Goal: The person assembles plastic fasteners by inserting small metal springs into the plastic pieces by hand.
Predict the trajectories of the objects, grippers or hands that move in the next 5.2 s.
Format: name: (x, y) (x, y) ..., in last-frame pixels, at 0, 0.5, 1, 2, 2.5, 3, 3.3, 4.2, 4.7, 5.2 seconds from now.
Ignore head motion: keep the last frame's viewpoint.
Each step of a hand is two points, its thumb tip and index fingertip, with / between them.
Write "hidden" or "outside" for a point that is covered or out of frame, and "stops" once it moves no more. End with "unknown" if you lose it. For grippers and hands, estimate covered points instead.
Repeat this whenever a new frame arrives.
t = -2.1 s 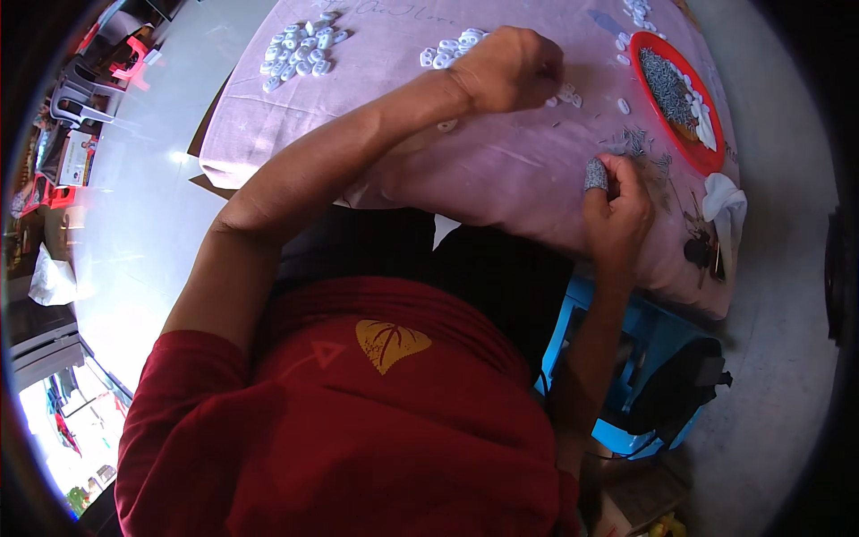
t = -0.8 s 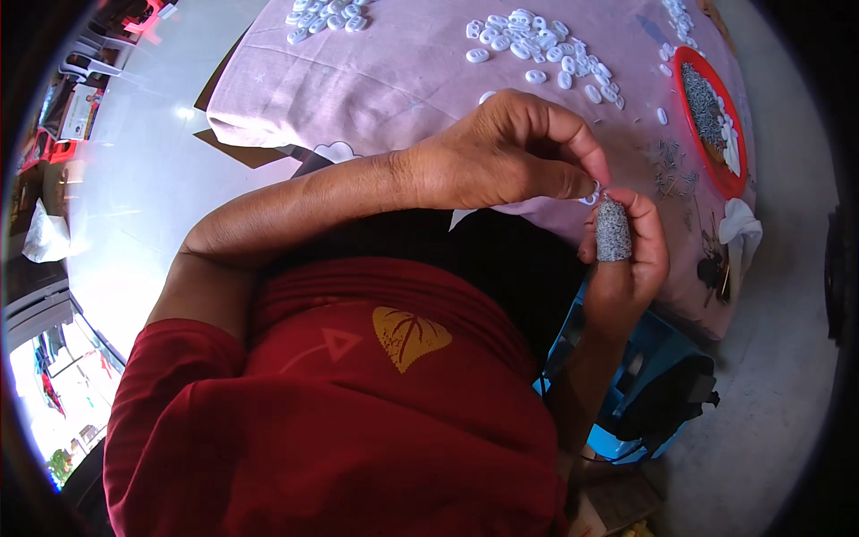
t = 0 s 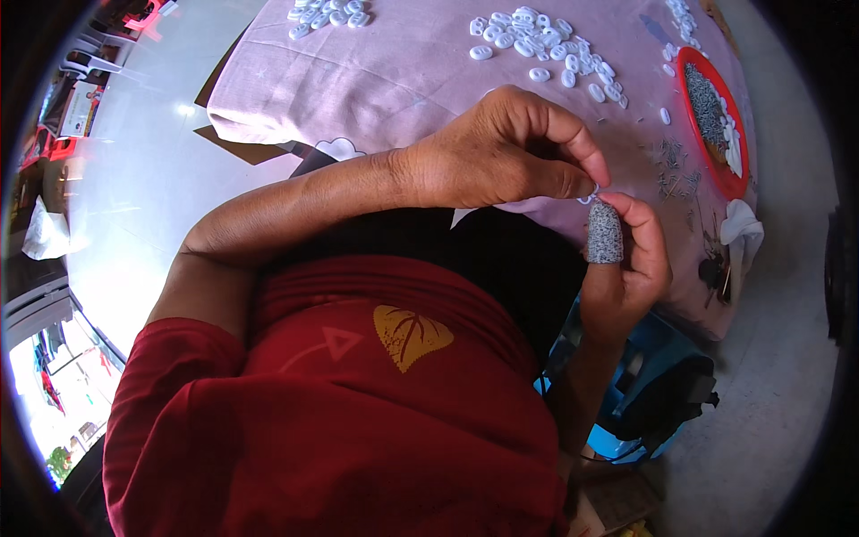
small white plastic plunger insert: (588, 196) (587, 196) (586, 197) (581, 204) (575, 183) (571, 187) (557, 195) (480, 77) (549, 158) (556, 177)
small metal spring: (596, 196) (595, 196) (595, 196) (589, 184) (586, 178) (583, 185) (564, 156) (493, 72) (564, 156) (567, 167)
white oval plastic fastener shell: (492, 96) (492, 96) (492, 96) (492, 96) (492, 96) (492, 96) (492, 96) (519, 119) (582, 166) (575, 166)
left hand: (581, 189)/(600, 185) (582, 188)/(600, 184) (580, 189)/(598, 186) (579, 194)/(595, 190) (577, 175)/(583, 175) (572, 176)/(577, 180) (561, 187)/(567, 189) (472, 66)/(487, 70) (543, 143)/(550, 149) (552, 167)/(563, 166)
right hand: (602, 220)/(604, 201) (602, 219)/(605, 200) (601, 217)/(606, 199) (595, 213)/(600, 202) (594, 197)/(600, 183) (589, 202)/(595, 196) (580, 206)/(581, 195) (536, 127)/(539, 115) (593, 171)/(586, 149) (586, 177)/(579, 151)

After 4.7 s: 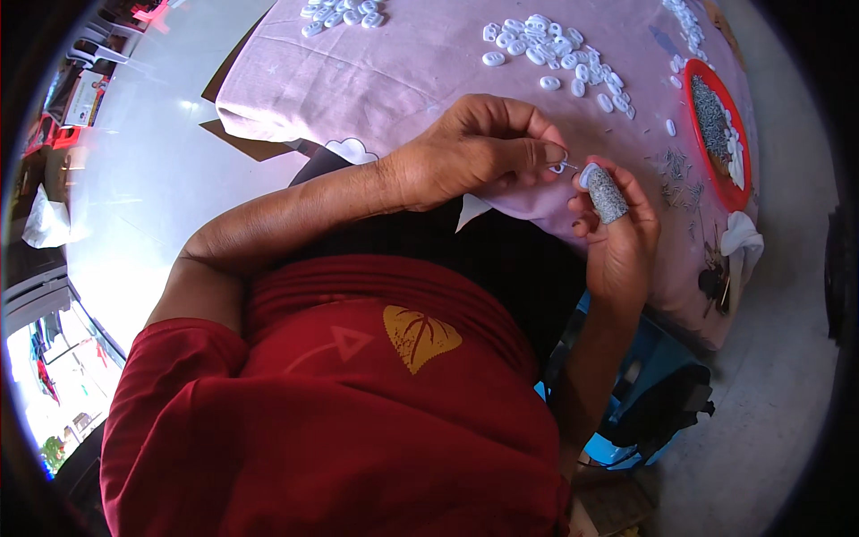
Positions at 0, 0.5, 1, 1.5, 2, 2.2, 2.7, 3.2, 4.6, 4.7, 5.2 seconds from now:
small white plastic plunger insert: (557, 166) (563, 185) (556, 172) (552, 177) (550, 180) (554, 180) (560, 177) (560, 179) hidden hidden hidden
white oval plastic fastener shell: (588, 175) (580, 174) (576, 177) (579, 183) (574, 184) (569, 182) (573, 181) (572, 181) (574, 193) stops
left hand: (552, 152)/(558, 158) (560, 175)/(570, 174) (552, 160)/(559, 163) (557, 165)/(555, 172) (558, 170)/(554, 174) (560, 170)/(559, 174) (551, 170)/(560, 170) (553, 172)/(561, 171) (569, 174)/(570, 188) stops
right hand: (599, 180)/(592, 158) (591, 186)/(585, 160) (586, 200)/(583, 164) (587, 205)/(588, 171) (583, 206)/(583, 170) (581, 204)/(581, 168) (584, 207)/(582, 169) (581, 210)/(581, 169) (571, 204)/(583, 166) (566, 208)/(580, 166) (564, 195)/(578, 160)

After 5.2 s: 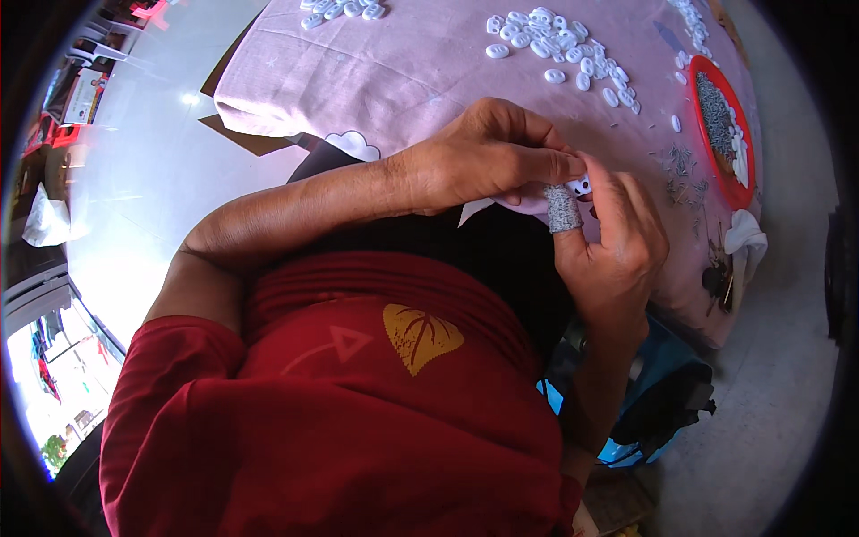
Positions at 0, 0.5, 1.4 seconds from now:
left hand: (579, 167)/(575, 182) (574, 165)/(579, 172) (565, 153)/(568, 165)

